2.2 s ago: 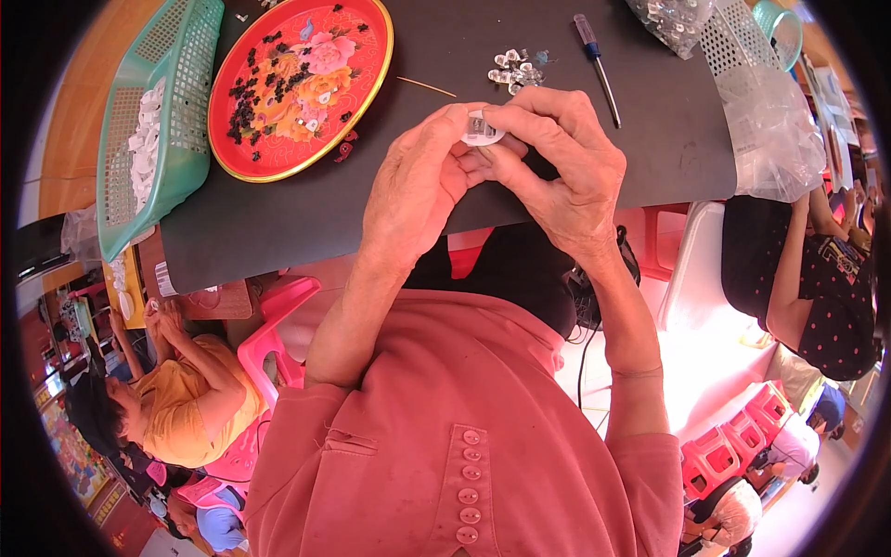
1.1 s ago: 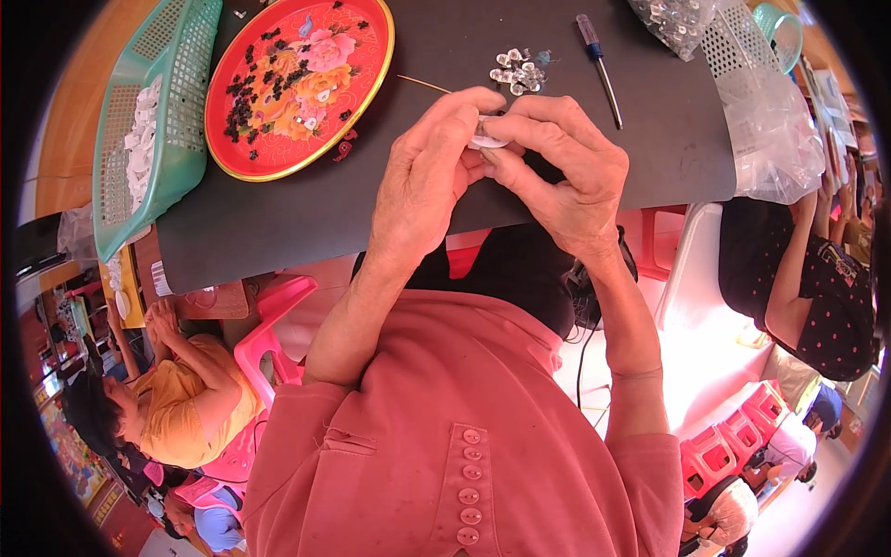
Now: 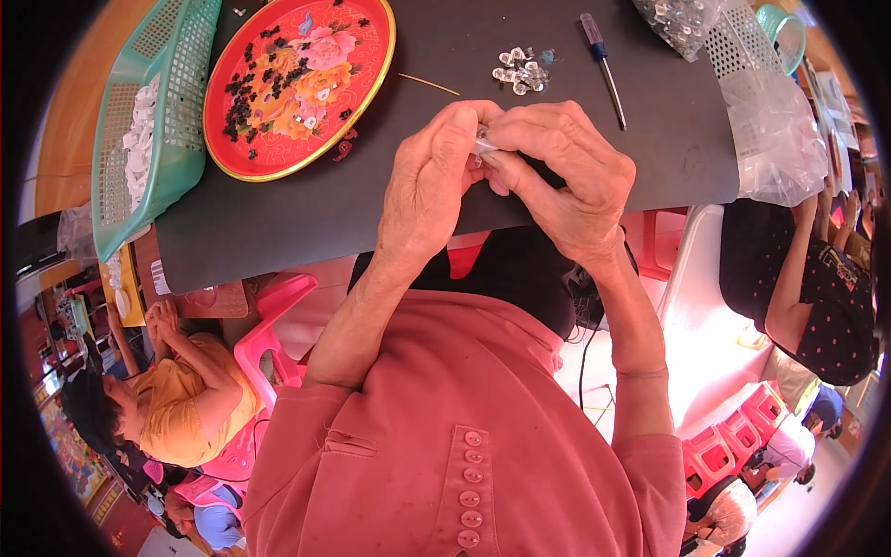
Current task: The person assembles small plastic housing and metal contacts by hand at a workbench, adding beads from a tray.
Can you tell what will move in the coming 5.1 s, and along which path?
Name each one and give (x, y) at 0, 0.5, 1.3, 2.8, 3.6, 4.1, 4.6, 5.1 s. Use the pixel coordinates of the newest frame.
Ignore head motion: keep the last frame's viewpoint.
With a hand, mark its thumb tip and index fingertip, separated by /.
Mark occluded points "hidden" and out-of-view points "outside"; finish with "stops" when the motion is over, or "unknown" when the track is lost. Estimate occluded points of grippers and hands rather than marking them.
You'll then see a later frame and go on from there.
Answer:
round white plastic housing: (483, 143) (493, 140) (435, 124) (445, 130) stops
left hand: (456, 107)/(502, 124) (473, 124)/(492, 116) (403, 111)/(443, 103) (413, 117)/(450, 107) unknown
right hand: (497, 153)/(498, 132) (541, 123)/(533, 99) (590, 134)/(584, 114) (533, 151)/(528, 141) (564, 149)/(558, 137) (531, 153)/(539, 148) (548, 151)/(548, 147) (546, 146)/(545, 133)

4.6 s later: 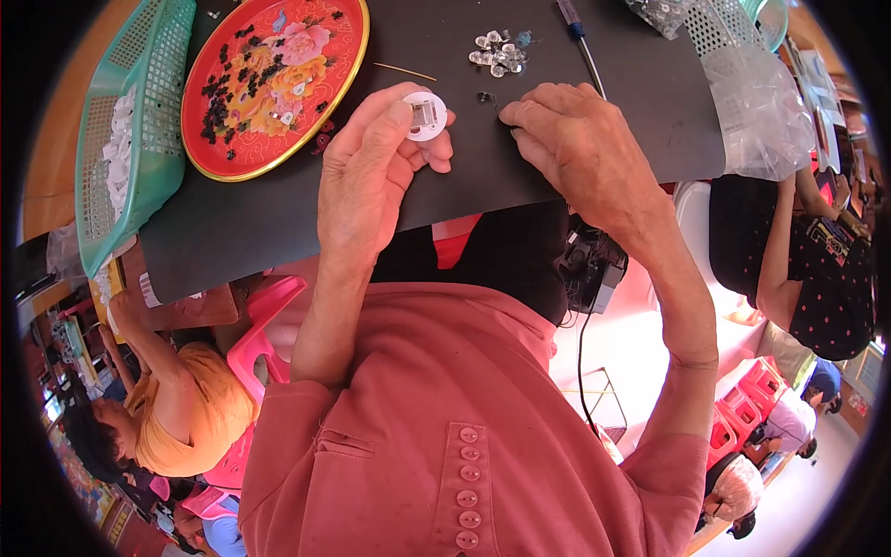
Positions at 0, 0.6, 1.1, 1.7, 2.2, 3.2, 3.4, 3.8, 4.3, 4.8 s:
round white plastic housing: (423, 116) (426, 115) (425, 114) (471, 136) (460, 128) (465, 132) (466, 135) (474, 141) (468, 143) (460, 143)
small black switch piece with wire: hidden hidden (516, 121) (514, 102) (500, 117) (496, 124) (500, 120) (481, 114) (477, 120) (474, 123)
left hand: (391, 106)/(429, 90) (395, 105)/(431, 91) (396, 104)/(433, 93) (437, 119)/(479, 108) (424, 108)/(480, 108) (433, 112)/(483, 110) (432, 112)/(484, 110) (459, 123)/(495, 116) (459, 124)/(479, 117) (473, 138)/(472, 120)
right hand: (530, 132)/(530, 128) (528, 127)/(527, 114) (535, 125)/(523, 110) (532, 104)/(514, 100) (516, 109)/(495, 112) (508, 128)/(498, 128) (510, 121)/(502, 116) (498, 118)/(490, 116) (497, 121)/(491, 118) (498, 129)/(492, 126)

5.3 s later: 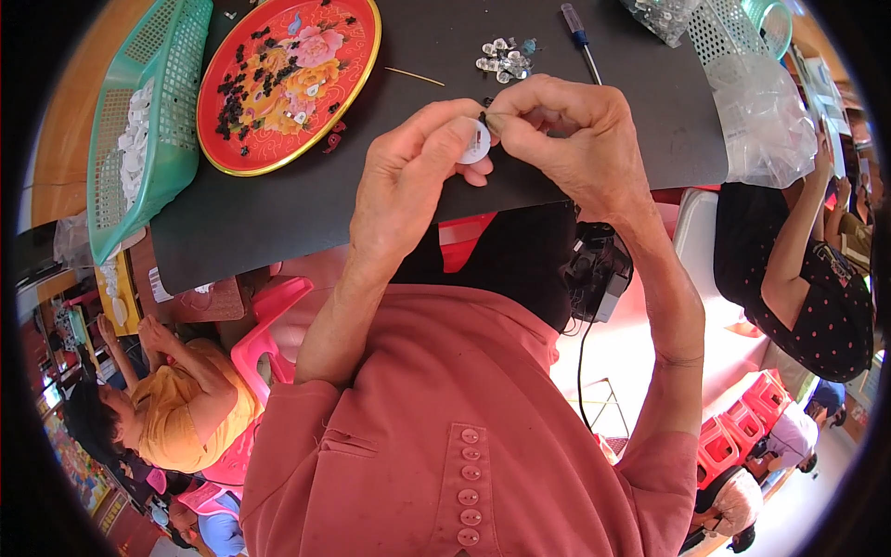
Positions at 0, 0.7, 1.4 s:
left hand: (464, 129)/(485, 121) (470, 130)/(506, 120) (473, 134)/(498, 111)
right hand: (503, 125)/(501, 128) (503, 128)/(504, 129) (514, 131)/(520, 130)

